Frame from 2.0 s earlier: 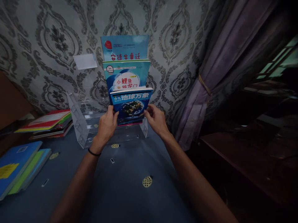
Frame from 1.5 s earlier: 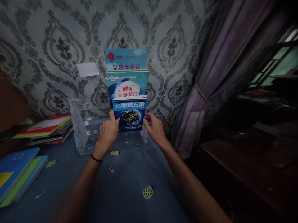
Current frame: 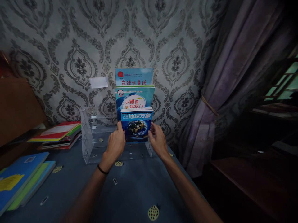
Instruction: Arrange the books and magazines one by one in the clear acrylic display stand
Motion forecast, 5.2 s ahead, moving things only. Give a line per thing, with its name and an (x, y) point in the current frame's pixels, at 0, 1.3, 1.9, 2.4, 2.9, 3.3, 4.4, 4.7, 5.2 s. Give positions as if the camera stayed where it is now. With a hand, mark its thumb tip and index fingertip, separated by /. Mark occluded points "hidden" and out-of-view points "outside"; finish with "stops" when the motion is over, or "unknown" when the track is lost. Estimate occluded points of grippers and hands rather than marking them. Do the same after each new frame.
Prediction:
blue book with yellow heart cover: (16, 177) (16, 177) (16, 177) (16, 177) (16, 177) (16, 177) (7, 182) (32, 184) (40, 192)
left hand: (122, 131)/(120, 124) (122, 132)/(121, 123) (123, 131)/(121, 123) (124, 132)/(122, 125) (124, 131)/(122, 123) (122, 135)/(121, 124) outside (11, 186)/(4, 196) (24, 184)/(21, 183)
right hand: (149, 130)/(148, 121) (148, 128)/(147, 119) (149, 128)/(148, 118) (149, 126)/(150, 117) (152, 124)/(152, 115) (153, 123)/(154, 114) (105, 191)/(103, 194) (110, 204)/(105, 208) (110, 202)/(103, 205)

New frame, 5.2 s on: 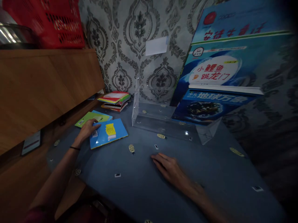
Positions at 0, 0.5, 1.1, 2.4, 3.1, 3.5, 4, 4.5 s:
blue book with yellow heart cover: (109, 132) (140, 160) (141, 163) (144, 167) (144, 167) (144, 168) (145, 168) (146, 169)
left hand: (100, 124)/(98, 123) (143, 191)/(149, 172) (144, 143)/(144, 137) (141, 139)/(145, 140) (141, 141)/(147, 140) (143, 142)/(147, 140) (147, 146)/(151, 143) (154, 149)/(159, 147)
right hand: (154, 160)/(148, 158) (168, 146)/(152, 149) (162, 154)/(158, 144) (160, 157)/(153, 150) (160, 155)/(154, 150) (162, 153)/(157, 152) (162, 153)/(156, 152) (166, 149)/(159, 147)

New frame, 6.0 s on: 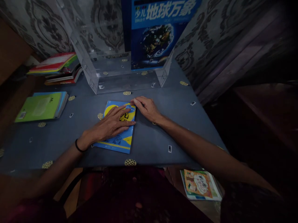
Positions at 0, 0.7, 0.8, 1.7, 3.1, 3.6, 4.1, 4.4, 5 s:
blue book with yellow heart cover: (116, 126) (116, 125) (116, 125) (117, 123) (114, 119) stops
left hand: (127, 128)/(135, 124) (123, 147)/(133, 143) (122, 147)/(133, 143) (106, 115)/(111, 108) (132, 110)/(142, 108) (132, 111)/(141, 110) (133, 111)/(141, 111) stops
right hand: (133, 100)/(130, 107) (132, 100)/(130, 107) (131, 100)/(130, 107) (107, 157)/(98, 150) (145, 97)/(139, 101) (145, 98)/(140, 104) (145, 100)/(141, 107) (145, 100)/(142, 108) (143, 103)/(141, 110)

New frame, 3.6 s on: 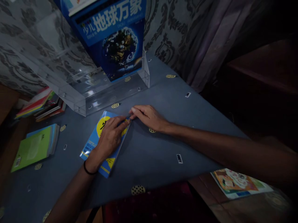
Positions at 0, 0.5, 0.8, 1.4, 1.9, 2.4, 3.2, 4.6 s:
left hand: (122, 126)/(132, 121) (123, 126)/(133, 123) (123, 128)/(133, 124) (123, 127)/(132, 124) (112, 146)/(126, 142) (97, 176)/(109, 168) (91, 191)/(103, 182) (76, 170)/(84, 161)
right hand: (131, 108)/(128, 115) (131, 111)/(131, 119) (131, 112)/(131, 120) (131, 115)/(132, 123) (127, 126)/(127, 128) (126, 129)/(126, 129) (116, 181)/(106, 182) (116, 181)/(103, 184)

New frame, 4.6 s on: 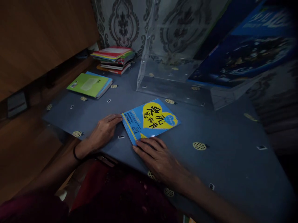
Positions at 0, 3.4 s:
left hand: (116, 121)/(125, 120) (159, 103)/(154, 103)
right hand: (144, 155)/(132, 148) (170, 131)/(169, 118)

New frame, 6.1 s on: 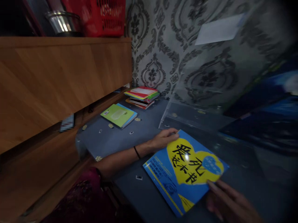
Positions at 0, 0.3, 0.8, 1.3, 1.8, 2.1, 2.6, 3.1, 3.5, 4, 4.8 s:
blue book with yellow heart cover: (184, 170) (203, 158) (203, 152) (194, 148) (192, 147) (194, 148) (195, 150) (194, 150) (193, 150) (194, 151) (197, 154)
left hand: (184, 134)/(180, 137) (197, 125)/(194, 125) (190, 123)/(186, 122) (185, 147)/(180, 135) (186, 150)/(180, 131) (187, 150)/(180, 131) (187, 151)/(181, 133) (185, 148)/(180, 133) (184, 149)/(181, 134) (185, 149)/(181, 133) (189, 150)/(181, 131)
right hand: (204, 178)/(197, 184) (229, 174)/(211, 172) (235, 166)/(216, 161) (204, 169)/(203, 169) (204, 168)/(203, 169) (203, 168)/(204, 171) (209, 170)/(213, 180) (208, 170)/(211, 180) (209, 170)/(210, 178) (210, 170)/(207, 177) (222, 174)/(208, 173)

